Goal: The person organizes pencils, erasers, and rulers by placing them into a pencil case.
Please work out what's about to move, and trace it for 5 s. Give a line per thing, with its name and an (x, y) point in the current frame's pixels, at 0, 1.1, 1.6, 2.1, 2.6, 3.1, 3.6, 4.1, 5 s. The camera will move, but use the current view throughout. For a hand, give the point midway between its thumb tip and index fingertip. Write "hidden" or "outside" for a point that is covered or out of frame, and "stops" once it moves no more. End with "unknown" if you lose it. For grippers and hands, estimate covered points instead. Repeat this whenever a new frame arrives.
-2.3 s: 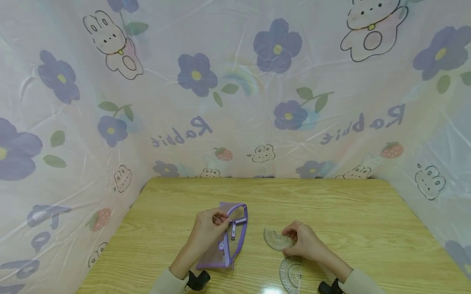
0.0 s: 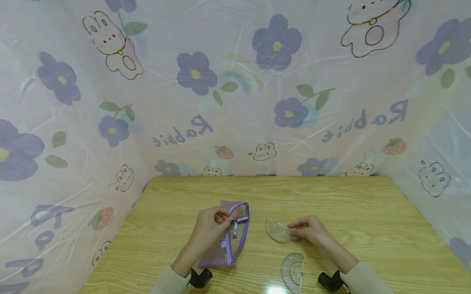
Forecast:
clear plastic protractor: (279, 232) (270, 228) (261, 226) (252, 223) (246, 222) (241, 220) (238, 216) stops
right hand: (292, 232) (285, 228) (274, 226) (267, 223) (260, 221) (255, 218) (249, 217) (247, 219) (255, 217)

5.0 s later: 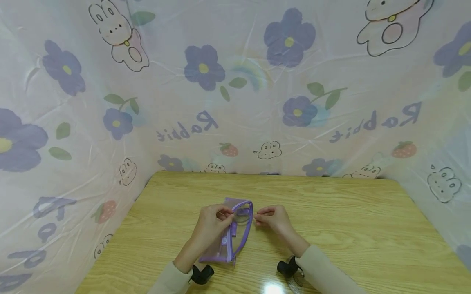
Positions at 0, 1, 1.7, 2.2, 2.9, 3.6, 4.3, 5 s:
right hand: (259, 216) (271, 225) (282, 230) (290, 238) (299, 256) (303, 265) stops

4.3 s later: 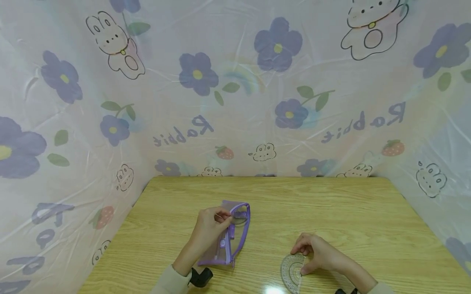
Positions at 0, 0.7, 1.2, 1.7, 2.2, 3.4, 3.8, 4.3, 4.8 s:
clear plastic protractor: (292, 272) (292, 271) (291, 270) (289, 267) (288, 264) (279, 239) (270, 231) (266, 225) (255, 220)
right hand: (298, 266) (299, 263) (298, 261) (298, 258) (299, 256) (293, 238) (283, 229) (278, 224) (271, 218)

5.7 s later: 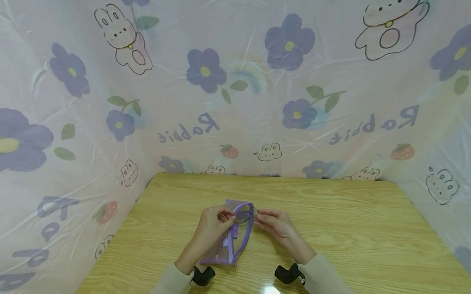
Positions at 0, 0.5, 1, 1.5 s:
clear plastic protractor: (246, 217) (242, 218) (239, 224) (239, 228)
right hand: (261, 216) (254, 219) (246, 225) (246, 228)

